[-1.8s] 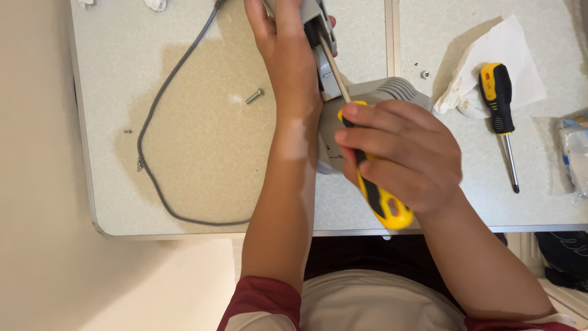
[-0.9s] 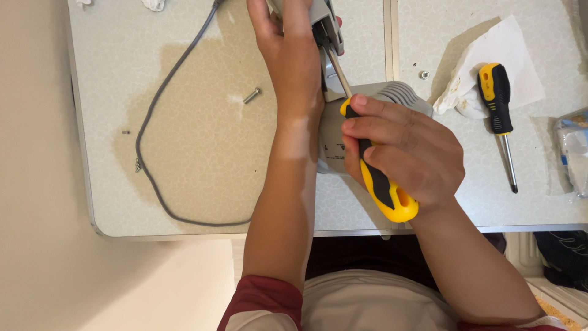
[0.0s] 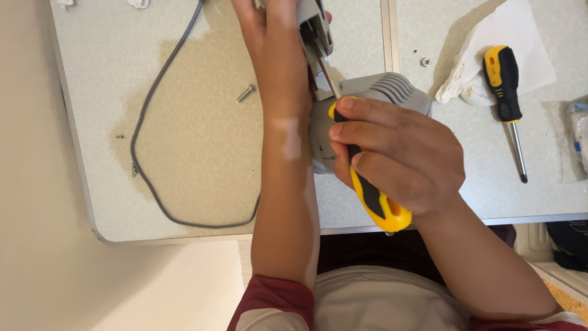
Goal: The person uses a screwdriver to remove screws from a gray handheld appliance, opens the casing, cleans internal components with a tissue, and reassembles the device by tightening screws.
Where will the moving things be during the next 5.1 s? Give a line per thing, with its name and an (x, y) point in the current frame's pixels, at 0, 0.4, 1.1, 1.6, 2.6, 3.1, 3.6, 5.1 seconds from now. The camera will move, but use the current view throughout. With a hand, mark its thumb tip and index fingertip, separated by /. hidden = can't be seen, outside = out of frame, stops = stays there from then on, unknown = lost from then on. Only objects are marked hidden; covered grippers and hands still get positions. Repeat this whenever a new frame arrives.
long yellow and black flathead screwdriver: (353, 140) (353, 143) (353, 135) (352, 141) (357, 127) (358, 127) (356, 129) (355, 124)
right hand: (331, 130)/(363, 157) (328, 137)/(360, 160) (327, 133)/(363, 158) (328, 142)/(359, 163) (335, 130)/(372, 154) (336, 128)/(374, 152) (335, 129)/(373, 155) (334, 124)/(369, 151)

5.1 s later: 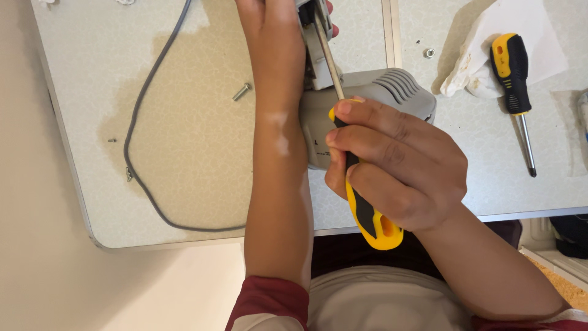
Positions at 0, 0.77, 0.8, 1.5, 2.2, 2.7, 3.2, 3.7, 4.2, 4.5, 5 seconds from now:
long yellow and black flathead screwdriver: (350, 133) (346, 132) (346, 133) (352, 124) (354, 122) (356, 123) (354, 127) (360, 132) (357, 129) stops
right hand: (328, 132)/(366, 164) (322, 131)/(354, 163) (320, 131)/(353, 163) (326, 129)/(350, 150) (331, 135)/(351, 150) (335, 137)/(355, 155) (330, 145)/(354, 157) (332, 152)/(363, 165) (329, 141)/(361, 159) stops

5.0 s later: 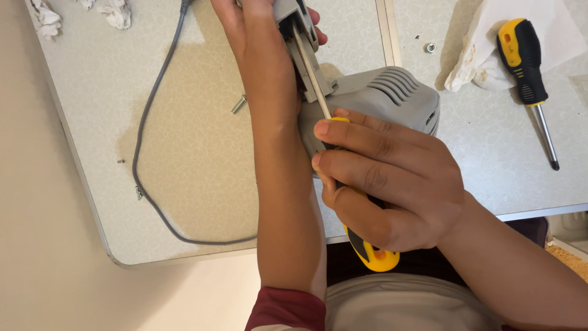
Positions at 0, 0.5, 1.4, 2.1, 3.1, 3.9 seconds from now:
right hand: (313, 165)/(346, 187) (312, 166)/(345, 189) (308, 161)/(335, 183) (313, 161)/(338, 180) (318, 183)/(339, 184) (324, 181)/(345, 187)

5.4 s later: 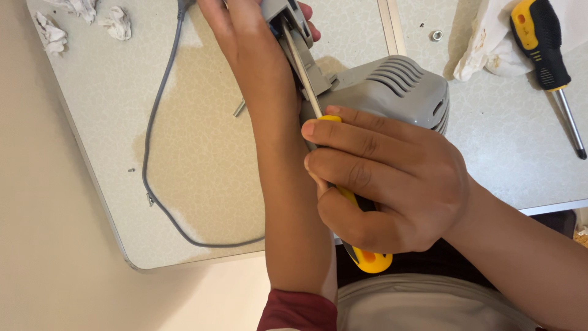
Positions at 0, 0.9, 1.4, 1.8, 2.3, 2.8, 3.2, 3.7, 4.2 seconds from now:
right hand: (316, 181)/(337, 188) (314, 186)/(335, 188) (313, 185)/(341, 184) (313, 183)/(339, 184) (323, 187)/(344, 188) (324, 198)/(347, 197) (322, 189)/(345, 196) (320, 183)/(339, 193) (314, 183)/(333, 188)

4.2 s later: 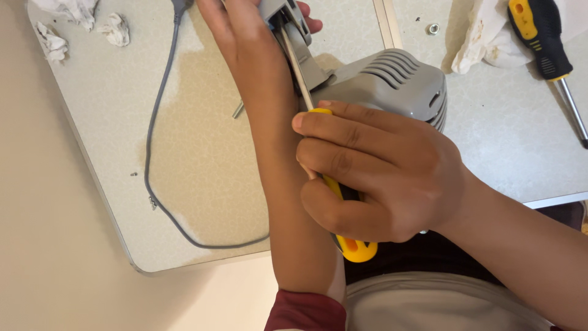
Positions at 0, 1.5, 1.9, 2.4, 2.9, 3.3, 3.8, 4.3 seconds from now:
long yellow and black flathead screwdriver: (322, 143) (315, 142) (315, 143) (317, 141) (320, 144) (319, 147) (319, 147) (469, 195)
right hand: (306, 178)/(323, 182) (299, 182)/(307, 181) (293, 177)/(305, 181) (301, 187)/(317, 181) (298, 183)/(313, 185) (300, 184)/(317, 188) (301, 188)/(327, 188) (440, 141)/(461, 130)

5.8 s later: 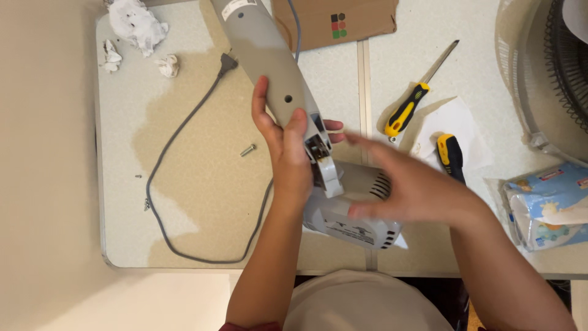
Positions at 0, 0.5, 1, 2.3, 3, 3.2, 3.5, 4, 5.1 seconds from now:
gray fan body with stand and motor housing: (319, 152) (327, 163) (316, 168) (319, 158) (317, 159) (318, 158) (316, 155) stops
left hand: (298, 111)/(261, 81) (308, 112)/(270, 82) (288, 121)/(277, 89) (342, 217)/(316, 174) (343, 213)/(313, 175) (345, 225)/(313, 178) (344, 212)/(311, 175) (342, 214)/(315, 175) (321, 206)/(309, 180)
right hand: (354, 212)/(349, 137) (353, 250)/(336, 163) (344, 247)/(338, 158) (321, 218)/(321, 204) (330, 220)/(342, 177) (330, 223)/(332, 189) (319, 211)/(322, 198) (317, 216)/(323, 203) (308, 213)/(315, 198)

